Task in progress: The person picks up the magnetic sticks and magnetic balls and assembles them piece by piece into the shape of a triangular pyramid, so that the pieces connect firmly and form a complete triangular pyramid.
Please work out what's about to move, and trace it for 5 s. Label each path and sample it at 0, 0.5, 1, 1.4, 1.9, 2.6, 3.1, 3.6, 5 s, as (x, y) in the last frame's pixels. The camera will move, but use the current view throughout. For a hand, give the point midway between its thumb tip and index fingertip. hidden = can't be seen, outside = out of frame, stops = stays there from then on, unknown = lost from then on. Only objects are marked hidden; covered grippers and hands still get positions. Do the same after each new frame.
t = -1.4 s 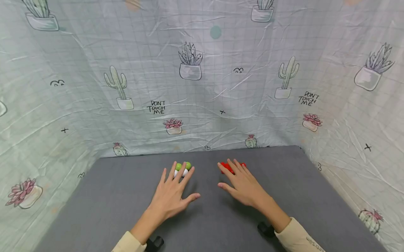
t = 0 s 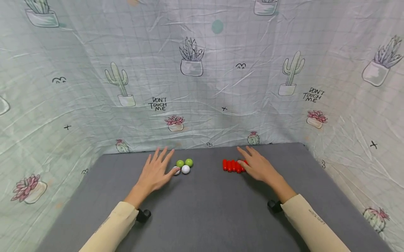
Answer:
green magnetic ball: (180, 163) (180, 163) (180, 163) (180, 163) (181, 164) (178, 162) (171, 163) (166, 169) (177, 186)
red magnetic stick: hidden (247, 166) (247, 166) (247, 166) (247, 166) (248, 165) (249, 164) (247, 165) (235, 178)
left hand: (175, 159) (171, 155) (174, 156) (175, 159) (178, 161) (177, 159) (169, 160) (164, 166) (176, 185)
right hand: (237, 155) (242, 154) (244, 157) (243, 160) (244, 164) (246, 163) (246, 163) (245, 162) (234, 178)

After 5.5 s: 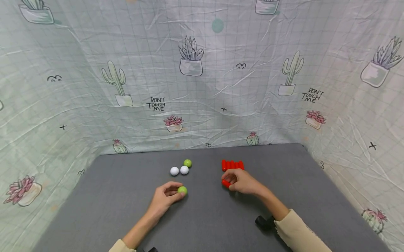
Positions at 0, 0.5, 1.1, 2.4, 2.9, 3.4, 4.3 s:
green magnetic ball: (182, 191) (186, 195) (188, 198) (191, 200) (192, 202) stops
red magnetic stick: (227, 184) (223, 189) (217, 194) (206, 200) stops
left hand: (182, 191) (186, 195) (189, 198) (191, 201) (191, 201) stops
right hand: (225, 185) (221, 189) (215, 194) (203, 202) (202, 203) (205, 202) (206, 201)

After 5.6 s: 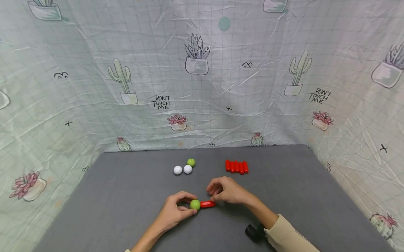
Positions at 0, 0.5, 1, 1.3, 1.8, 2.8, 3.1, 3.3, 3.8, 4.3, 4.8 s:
green magnetic ball: (191, 162) (191, 162) (191, 162) (191, 163) (194, 164) (200, 166) (203, 170) (205, 173) (211, 182) (217, 190) (220, 198)
right hand: (208, 197) (200, 172) (195, 163) (193, 164) (191, 164) (197, 168) (200, 171) (202, 175) (208, 184) (214, 192) (217, 200)

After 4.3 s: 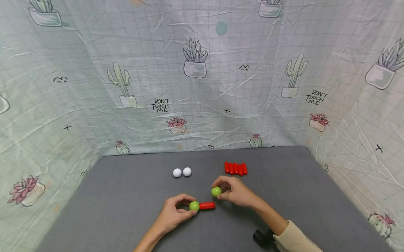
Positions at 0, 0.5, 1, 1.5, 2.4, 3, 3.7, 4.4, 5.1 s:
green magnetic ball: (217, 192) (219, 200) (219, 202) (220, 203) (220, 203) stops
right hand: (213, 194) (216, 201) (217, 204) (218, 205) (219, 206) (219, 207) (219, 207) (218, 203) (226, 189)

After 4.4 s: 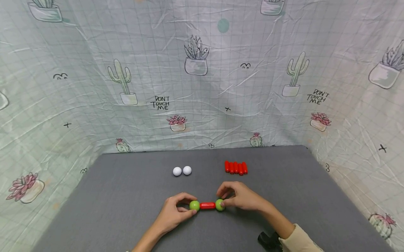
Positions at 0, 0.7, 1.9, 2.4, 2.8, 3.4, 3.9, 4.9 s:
red magnetic stick: (245, 168) (245, 168) (245, 168) (245, 168) (245, 167) (247, 167) (246, 167) (227, 178)
right hand: (218, 202) (226, 187) (243, 164) (244, 166) (244, 167) (245, 165) (244, 165) (225, 177)

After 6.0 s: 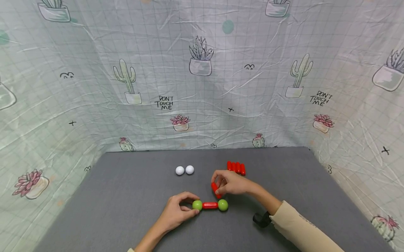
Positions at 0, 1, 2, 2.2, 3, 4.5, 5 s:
right hand: (213, 190) (214, 191) (216, 190) (218, 188) (218, 173) (191, 172) (194, 171)

